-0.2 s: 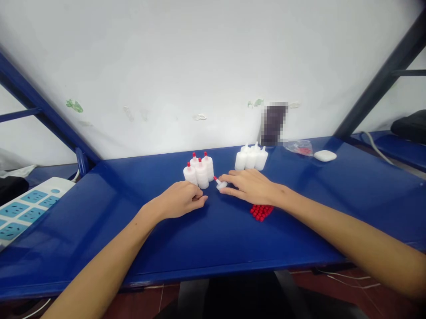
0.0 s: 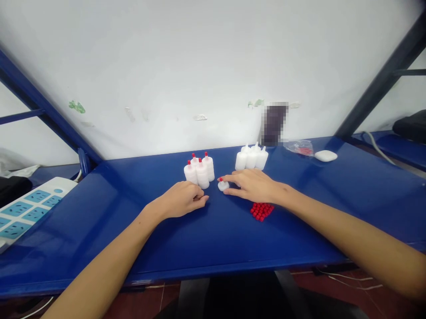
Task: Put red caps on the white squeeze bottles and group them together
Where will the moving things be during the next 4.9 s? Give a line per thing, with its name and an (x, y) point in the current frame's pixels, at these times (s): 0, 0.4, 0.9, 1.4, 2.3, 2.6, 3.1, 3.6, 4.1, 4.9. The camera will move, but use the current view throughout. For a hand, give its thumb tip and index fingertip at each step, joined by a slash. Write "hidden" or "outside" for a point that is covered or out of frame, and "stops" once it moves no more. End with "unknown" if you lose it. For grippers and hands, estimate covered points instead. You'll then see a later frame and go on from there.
white nozzle lid: (223, 186) (219, 184) (213, 185) stops
white nozzle lid: hidden hidden (236, 188) (231, 203) (227, 164) (223, 170) (214, 178) stops
small red cap: hidden hidden hidden hidden (226, 156) (223, 161) (214, 171) stops
left hand: (206, 199)/(190, 205) (212, 202)/(196, 209) (221, 200)/(207, 210) (224, 204)/(214, 211) (229, 212)/(214, 213) (228, 210)/(214, 213) (229, 211)/(213, 213) (224, 199)/(211, 204) (224, 201)/(217, 200) (226, 205)/(211, 203)
right hand: (224, 191)/(220, 180) (225, 187)/(229, 187) (223, 192)/(236, 196) (220, 211)/(221, 200) (225, 170)/(219, 161) (222, 173)/(223, 170) (212, 184)/(219, 178) (220, 190)/(221, 190) (219, 201)/(215, 194) (227, 182)/(217, 180)

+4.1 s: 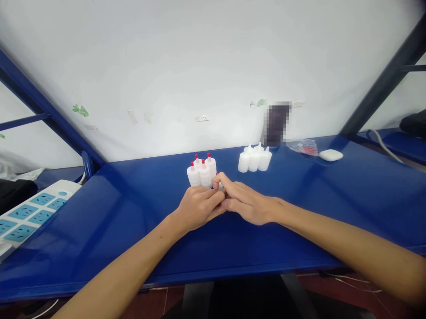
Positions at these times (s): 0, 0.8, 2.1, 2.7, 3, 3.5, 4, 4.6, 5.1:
white nozzle lid: hidden hidden (223, 171) (217, 176) stops
small red cap: hidden hidden hidden hidden (222, 188) (225, 195) (229, 195) (230, 200) (226, 195)
left hand: (229, 203)/(221, 202) (230, 206)/(214, 205) (227, 205)/(236, 207) (231, 204)/(235, 202) (229, 193)/(224, 191) (232, 201)/(225, 201) (223, 198)/(233, 197) (224, 200)/(233, 202) (215, 187)/(221, 185)
right hand: (224, 203)/(219, 196) (231, 183)/(221, 181) (220, 171)/(216, 167) (219, 171)/(215, 169) (226, 180)/(214, 169) (225, 181)/(213, 173) (226, 174)/(217, 174) (223, 180)/(222, 186) (228, 186)/(230, 187)

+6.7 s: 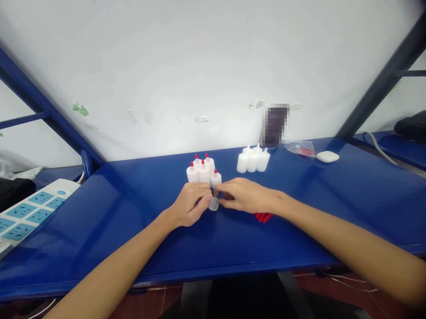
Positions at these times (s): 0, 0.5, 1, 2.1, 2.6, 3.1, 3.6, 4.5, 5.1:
white nozzle lid: (214, 203) (225, 196) (229, 166) (215, 171) (216, 173) hidden hidden hidden hidden
white nozzle lid: hidden hidden (242, 164) hidden (246, 187) (240, 204) (214, 184) (223, 189) (225, 171)
small red cap: (221, 183) (216, 199) (220, 168) (212, 164) (216, 167) stops
small red cap: hidden hidden hidden (227, 205) (228, 200) (236, 205) (206, 173) (213, 180) (222, 161)
left hand: (212, 195)/(200, 208) (211, 204)/(198, 207) (220, 205)/(231, 212) (229, 210)/(231, 208) (233, 206)/(232, 202) (237, 207)/(241, 208) (210, 176)/(207, 174) (213, 179)/(213, 187) (215, 176)/(222, 183)
right hand: (219, 202)/(219, 201) (229, 192)/(228, 194) (233, 164)/(227, 161) (225, 171)/(221, 169) (237, 179)/(226, 165) (223, 183)/(213, 175) (223, 192)/(212, 188) (222, 190)/(216, 194) (227, 173)/(226, 169)

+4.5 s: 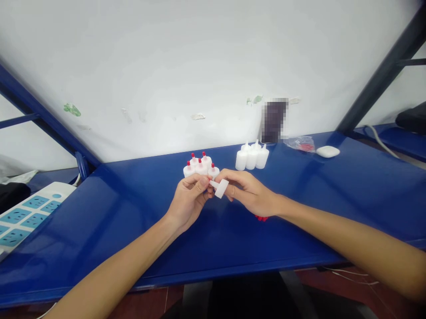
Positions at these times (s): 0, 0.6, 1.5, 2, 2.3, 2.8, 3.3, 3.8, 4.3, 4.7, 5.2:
white nozzle lid: (221, 188) (223, 169) (213, 166) (212, 167) (212, 167) (212, 167) (212, 167) hidden hidden hidden hidden
stack of white nozzle lids: (262, 157) (262, 157) (262, 157) (262, 157) (262, 157) (262, 157) (282, 157) (293, 166) (294, 176) (278, 175) (273, 167)
small red cap: (210, 179) (219, 159) (214, 157) (210, 161) stops
left hand: (209, 179)/(210, 186) (212, 174)/(219, 182) (234, 196)/(227, 214) (225, 195)/(206, 208) (220, 195)/(201, 210) (260, 227)/(243, 216) (266, 219)/(244, 208) (253, 215)/(243, 209) (259, 214)/(242, 210) (257, 213)/(242, 211) (253, 213)/(241, 213)
right hand: (219, 189)/(214, 194) (224, 171)/(224, 167) (218, 172)/(210, 169) (226, 166)/(218, 161) (267, 133)/(264, 134) (261, 151)/(263, 149) (264, 151)/(264, 152) (268, 165)/(264, 163) (259, 177)/(251, 177) (246, 172)/(246, 179) (246, 177)/(241, 172)

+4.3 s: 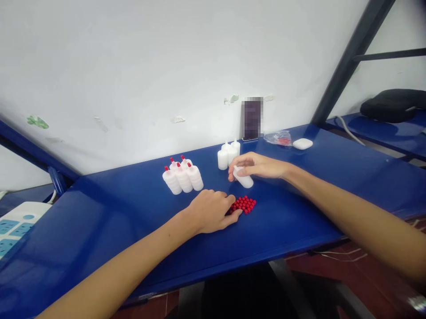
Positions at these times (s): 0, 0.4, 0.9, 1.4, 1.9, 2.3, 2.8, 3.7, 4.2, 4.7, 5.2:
stack of white nozzle lids: (244, 177) (238, 176) (229, 170) (223, 170) (228, 171) (225, 176) (211, 199) (215, 211) (215, 207) (223, 181) (224, 177)
white nozzle lid: hidden hidden hidden hidden hidden hidden (208, 198) (212, 210) (210, 204) (186, 204) (178, 207)
small red cap: hidden hidden hidden hidden hidden hidden (199, 202) hidden hidden (174, 203) (175, 200)
left hand: (241, 211)/(226, 209) (239, 211)/(226, 211) (236, 212)/(224, 213) (237, 210)/(224, 212) (235, 208)/(222, 212) (211, 217)/(195, 223) (201, 204)/(194, 214) (206, 213)/(199, 221) (207, 212)/(201, 218) (184, 204)/(167, 214) (174, 195)/(159, 210)
right hand: (237, 176)/(231, 176) (226, 172)/(227, 179) (224, 177)/(220, 173) (215, 172)/(216, 175) (218, 173)/(218, 175) (221, 182)/(219, 185) (210, 202)/(208, 202) (202, 219)/(221, 214) (206, 215)/(203, 207) (214, 185)/(224, 189) (217, 168)/(217, 174)

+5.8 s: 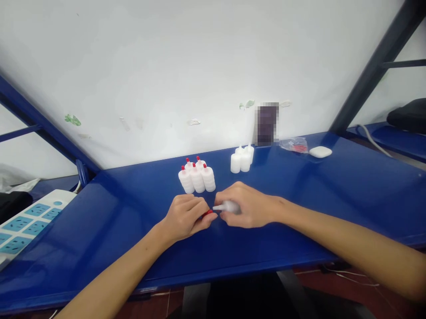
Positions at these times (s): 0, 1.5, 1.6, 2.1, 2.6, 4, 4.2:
stack of white nozzle lids: (232, 207) (229, 180) (227, 184) (244, 186) (223, 215) hidden hidden
white nozzle lid: (225, 206) (187, 196) (185, 195) (184, 199) hidden (183, 201) (183, 201)
white nozzle lid: hidden hidden hidden (237, 184) (217, 213) (176, 187) (181, 192)
small red cap: (210, 211) hidden hidden (179, 193) (180, 194) (180, 194) hidden
left hand: (214, 213)/(203, 219) (186, 195)/(165, 202) (184, 193)/(163, 200) (184, 196)/(164, 202) (218, 220)/(205, 217) (172, 183)/(159, 197) (181, 189)/(166, 200)
right hand: (224, 215)/(228, 214) (226, 183)/(221, 184) (222, 189)/(217, 184) (226, 197)/(232, 191) (219, 211)/(223, 220) (223, 197)/(227, 207) (223, 199)/(232, 209)

